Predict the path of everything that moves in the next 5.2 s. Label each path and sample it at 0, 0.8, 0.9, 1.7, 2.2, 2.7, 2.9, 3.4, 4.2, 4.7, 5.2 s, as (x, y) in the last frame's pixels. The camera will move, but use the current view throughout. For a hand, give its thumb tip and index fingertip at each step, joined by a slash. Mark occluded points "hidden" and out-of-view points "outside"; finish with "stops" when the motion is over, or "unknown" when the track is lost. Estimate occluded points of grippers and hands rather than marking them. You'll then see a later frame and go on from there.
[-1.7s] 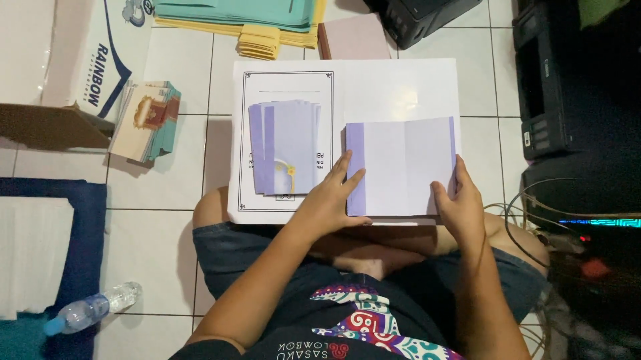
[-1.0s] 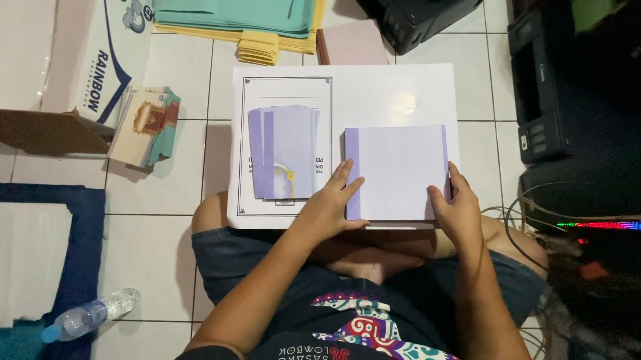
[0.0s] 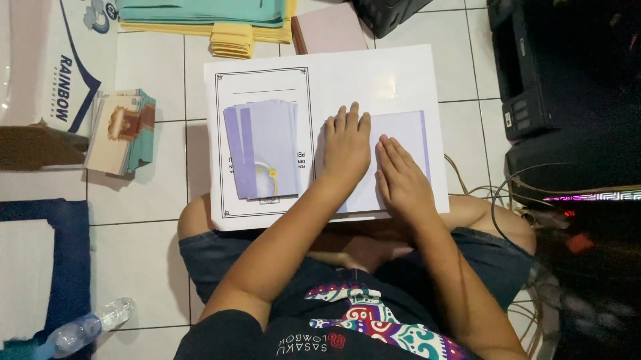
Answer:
left hand: (363, 137)/(365, 115) (380, 137)/(381, 112) (381, 137)/(381, 113) (386, 121)/(389, 104) (392, 117)/(403, 110) (379, 127)/(373, 117) (377, 126)/(373, 118) (375, 124)/(373, 123) (370, 126)/(371, 122) (275, 160)/(262, 147) (271, 162)/(245, 154)
right hand: (377, 170)/(377, 142) (381, 186)/(382, 154) (380, 175)/(383, 145) (391, 215)/(381, 172) (388, 217)/(380, 173) (391, 215)/(379, 172) (391, 215)/(378, 173) (391, 216)/(377, 173) (384, 213)/(371, 168) (361, 186)/(374, 169) (300, 201)/(292, 173)

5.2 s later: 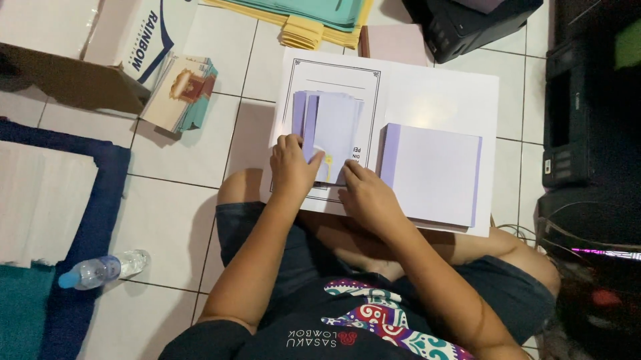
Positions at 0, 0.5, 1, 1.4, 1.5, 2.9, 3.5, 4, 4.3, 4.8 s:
lavender folded card: (327, 139) (331, 138) (328, 135) (434, 170) (453, 169) (434, 176) (432, 176) stops
left hand: (322, 156)/(300, 143) (313, 152)/(301, 141) (303, 152)/(299, 151) (384, 186)/(379, 184) (384, 186)/(381, 182) (398, 223)/(397, 176) (399, 221)/(397, 176) (400, 220)/(396, 177) (412, 167)/(407, 141) (404, 167)/(407, 139)
right hand: (345, 197)/(344, 169) (342, 196)/(345, 166) (341, 196)/(348, 163) (393, 196)/(387, 200) (437, 193)/(435, 190) (466, 189)/(482, 173) (465, 191)/(483, 176) (427, 179)/(430, 155) (427, 178)/(432, 152) (422, 155)/(429, 130)

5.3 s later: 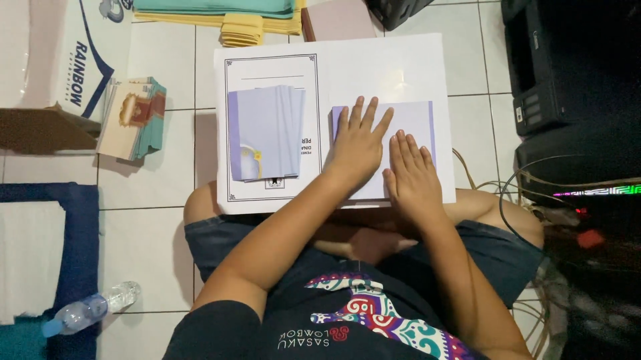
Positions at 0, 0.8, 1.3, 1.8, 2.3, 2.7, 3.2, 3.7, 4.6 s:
left hand: (377, 139)/(390, 111) (373, 118)/(371, 98) (371, 116)/(370, 98) (371, 116)/(369, 98) (368, 114)/(368, 95) (400, 171)/(392, 132) (375, 136)/(377, 107) stops
right hand: (386, 168)/(393, 139) (397, 127)/(413, 101) (385, 139)/(388, 108) (382, 167)/(385, 136) (382, 182)/(386, 149) (404, 197)/(406, 166) (396, 181)/(403, 152) (393, 154)/(399, 126) (391, 133)/(392, 107)

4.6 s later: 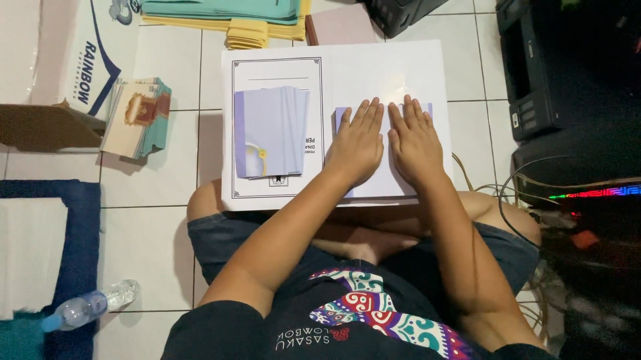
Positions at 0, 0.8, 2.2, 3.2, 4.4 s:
lavender folded card: (259, 133) (259, 133) (362, 115) (390, 148) (388, 147)
left hand: (378, 136)/(382, 107) (378, 173)/(381, 146) (329, 165)/(326, 164) (359, 203)/(354, 148) (360, 201)/(351, 148)
right hand: (392, 131)/(393, 105) (410, 133)/(423, 106) (345, 167)/(350, 146) (420, 158)/(443, 134) (418, 161)/(443, 137)

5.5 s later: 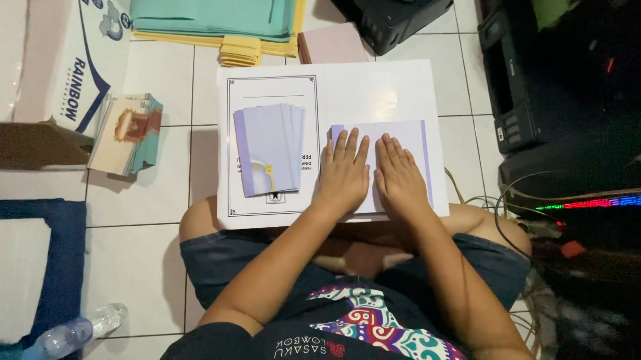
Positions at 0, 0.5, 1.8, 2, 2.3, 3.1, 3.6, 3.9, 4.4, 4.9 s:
lavender folded card: (261, 150) (261, 150) (261, 150) (261, 150) (261, 150) (261, 150) (261, 150) (265, 150) (279, 147) (384, 162)
left hand: (366, 167)/(366, 139) (366, 166)/(365, 138) (371, 152)/(373, 123) (368, 150)/(371, 122) (378, 150)/(377, 122) (391, 164)/(389, 135) (273, 166)/(241, 164) (273, 165)/(246, 159) (272, 165)/(264, 165) (335, 186)/(331, 187)
right hand: (376, 171)/(379, 141) (396, 136)/(418, 115) (378, 160)/(379, 131) (379, 170)/(381, 139) (383, 200)/(383, 171) (402, 181)/(411, 155) (305, 201)/(291, 174) (296, 205)/(288, 178) (292, 208)/(294, 174) (429, 179)/(429, 168)

